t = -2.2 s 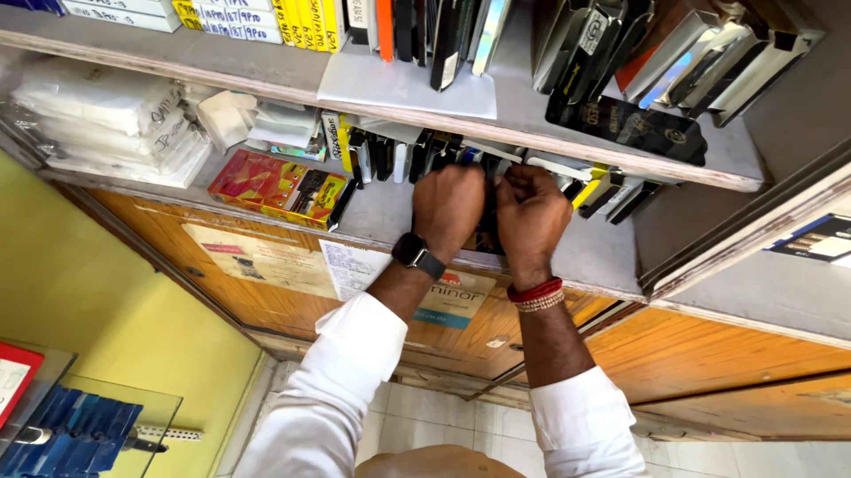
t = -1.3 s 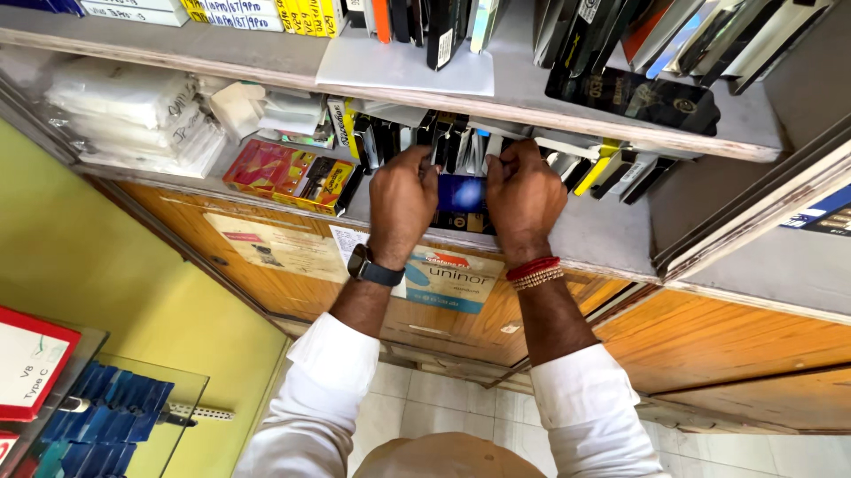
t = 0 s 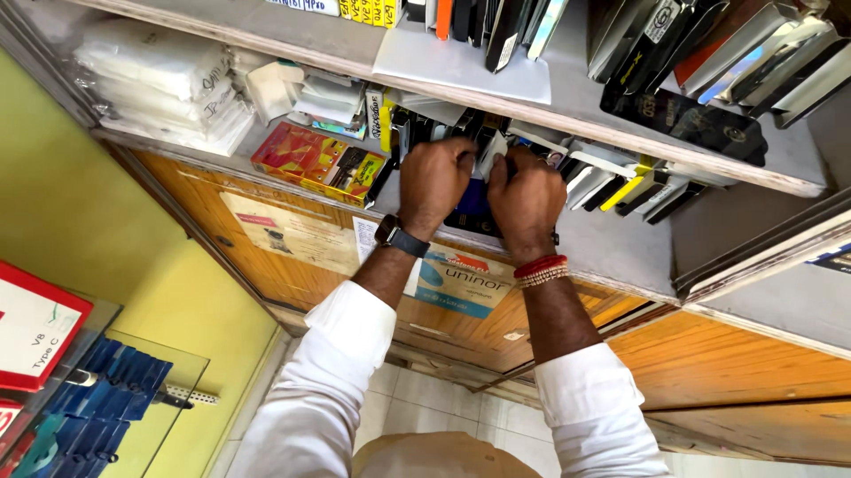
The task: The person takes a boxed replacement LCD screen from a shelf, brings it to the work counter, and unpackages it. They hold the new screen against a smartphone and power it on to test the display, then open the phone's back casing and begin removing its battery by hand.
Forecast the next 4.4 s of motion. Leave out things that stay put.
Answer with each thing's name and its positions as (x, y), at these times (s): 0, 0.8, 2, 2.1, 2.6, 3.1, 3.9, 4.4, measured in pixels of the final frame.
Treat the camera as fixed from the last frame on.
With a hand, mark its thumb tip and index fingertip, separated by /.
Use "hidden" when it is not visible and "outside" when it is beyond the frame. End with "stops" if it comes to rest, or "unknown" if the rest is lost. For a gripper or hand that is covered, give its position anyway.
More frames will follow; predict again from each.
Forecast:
black Super X screen protector with gold lettering: hidden hidden (565, 294) (592, 309) (683, 384) (706, 414) outside hidden
left hand: (472, 153)/(475, 144) (470, 169)/(462, 174) (531, 270)/(541, 275) (561, 292)/(568, 293) (644, 372)/(652, 370) (656, 396)/(662, 403) outside outside
right hand: (498, 156)/(506, 159) (497, 156)/(503, 156) (557, 333)/(558, 326) (578, 348)/(580, 342) (661, 424)/(653, 409) (688, 455)/(677, 436) outside outside

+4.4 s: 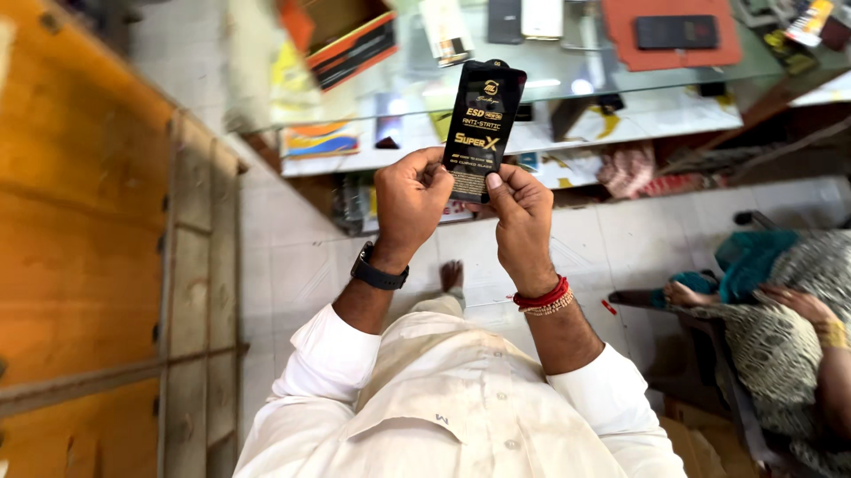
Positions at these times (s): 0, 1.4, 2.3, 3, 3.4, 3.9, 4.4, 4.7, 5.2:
black Super X screen protector with gold lettering: (480, 131) (696, 44) (684, 29) (686, 28) (687, 27) (685, 30) (687, 25) (692, 24) (654, 7)
left hand: (444, 168)/(451, 150) (662, 21)/(664, 11) (649, 56)/outside (649, 55)/outside (650, 53)/outside (642, 58)/outside (653, 48)/outside (659, 53)/outside (632, 40)/outside
right hand: (492, 174)/(479, 168) (726, 66)/outside (713, 57)/outside (719, 57)/outside (720, 56)/outside (718, 56)/outside (720, 51)/outside (752, 24)/outside (754, 30)/(770, 9)

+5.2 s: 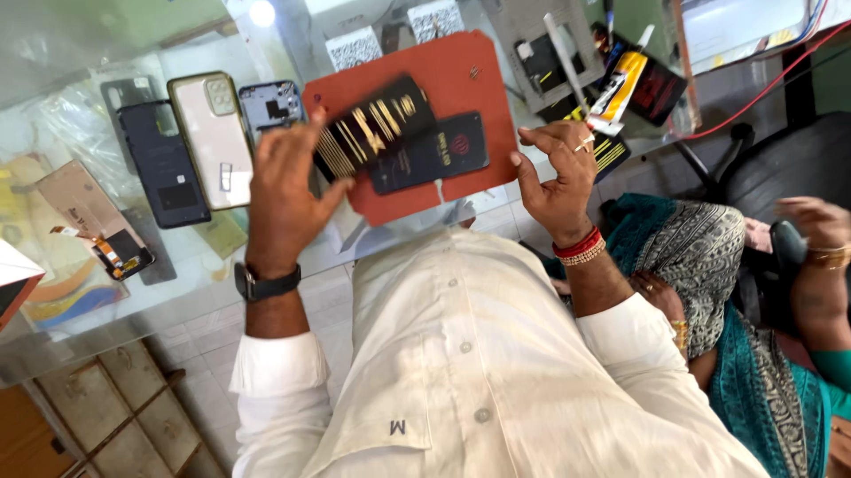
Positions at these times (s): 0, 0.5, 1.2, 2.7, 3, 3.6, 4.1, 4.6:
black Super X screen protector with gold lettering: (374, 129) (333, 96) stops
black smartphone with ORG-LCD film: (429, 154) (429, 154) (436, 160) (399, 164) (399, 166) (401, 168) (406, 165) (408, 164)
left hand: (354, 188)/(323, 113) (394, 162)/(382, 107) (443, 171)/(441, 121) (407, 137)/(423, 122) (409, 138)/(420, 131) (412, 141)/(426, 135) (421, 140)/(431, 135) (422, 142)/(433, 131)
right hand: (511, 152)/(522, 133) (468, 197)/(471, 195) (477, 242)/(484, 238) (428, 174)/(422, 170) (428, 176)/(423, 172) (431, 175)/(427, 174) (441, 177)/(435, 172) (444, 177)/(438, 173)

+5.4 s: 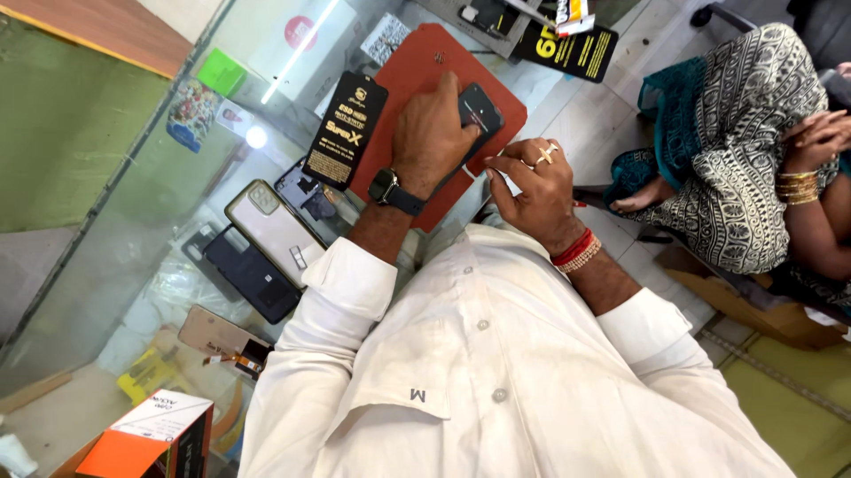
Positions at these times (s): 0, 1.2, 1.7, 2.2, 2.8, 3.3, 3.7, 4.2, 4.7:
black smartphone with ORG-LCD film: (464, 130) (446, 141) (446, 141) (446, 141) (446, 141) (447, 144) (447, 145) (447, 145) (455, 139)
left hand: (474, 129)/(453, 93) (392, 167)/(359, 144) (429, 209)/(389, 159) (435, 211)/(393, 152) (433, 208)/(391, 156) (438, 197)/(406, 137) (423, 209)/(388, 150) (427, 205)/(391, 146) (463, 151)/(436, 97)
right hand: (492, 170)/(491, 165) (436, 209)/(438, 161) (492, 184)/(536, 117) (446, 221)/(453, 166) (467, 190)/(498, 139) (497, 167)/(515, 139) (499, 167)/(518, 141) stops

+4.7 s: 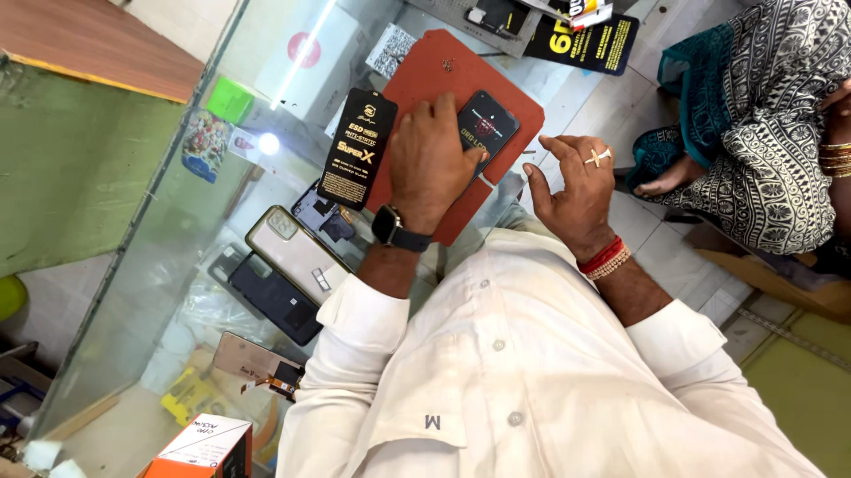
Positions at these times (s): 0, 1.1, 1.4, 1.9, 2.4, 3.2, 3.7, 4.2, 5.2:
black smartphone with ORG-LCD film: (472, 142) (455, 153) (438, 146) (418, 132) (416, 131) (416, 131) (406, 126) stops
left hand: (481, 154)/(449, 100) (439, 129)/(432, 125) (371, 142)/(430, 101) (360, 154)/(420, 95) (360, 159)/(426, 94) (359, 159)/(424, 93) (347, 158)/(414, 86) stops
right hand: (526, 165)/(543, 139) (489, 142)/(473, 138) (461, 124)/(445, 124) (465, 122)/(459, 95) (481, 192)/(467, 154) (483, 179)/(473, 122) (486, 165)/(481, 106) (483, 175)/(478, 127) (478, 199)/(451, 143)

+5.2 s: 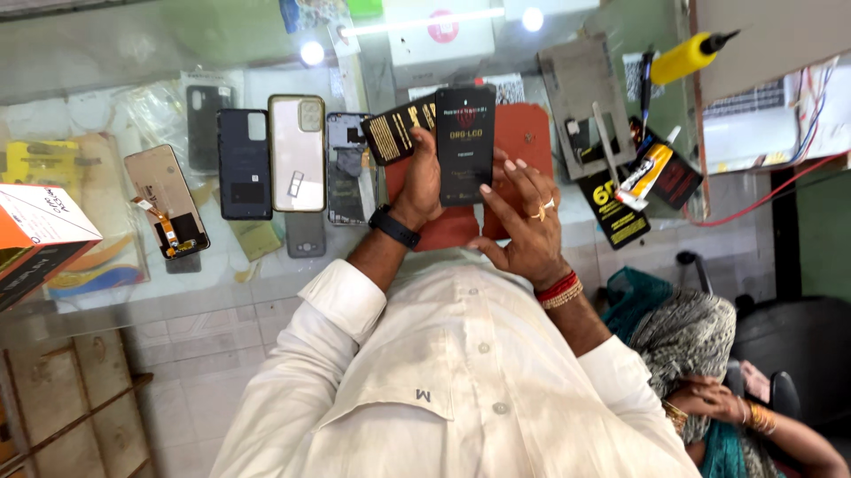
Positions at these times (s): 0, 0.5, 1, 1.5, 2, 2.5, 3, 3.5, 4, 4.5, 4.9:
black smartphone with ORG-LCD film: (465, 145) (466, 141) (462, 141) (468, 148) (477, 153) stops
left hand: (410, 121)/(494, 130) (409, 123)/(487, 120) (408, 119)/(488, 119) (413, 125)/(497, 138) (426, 127)/(503, 143) (428, 126)/(505, 141) (430, 130)/(505, 143) (430, 130)/(506, 146) (428, 132)/(504, 144) stops
right hand: (466, 240)/(485, 186) (489, 207)/(517, 154) (486, 208)/(505, 159) (484, 208)/(512, 164) (485, 208)/(514, 165) (482, 218)/(512, 181) stops

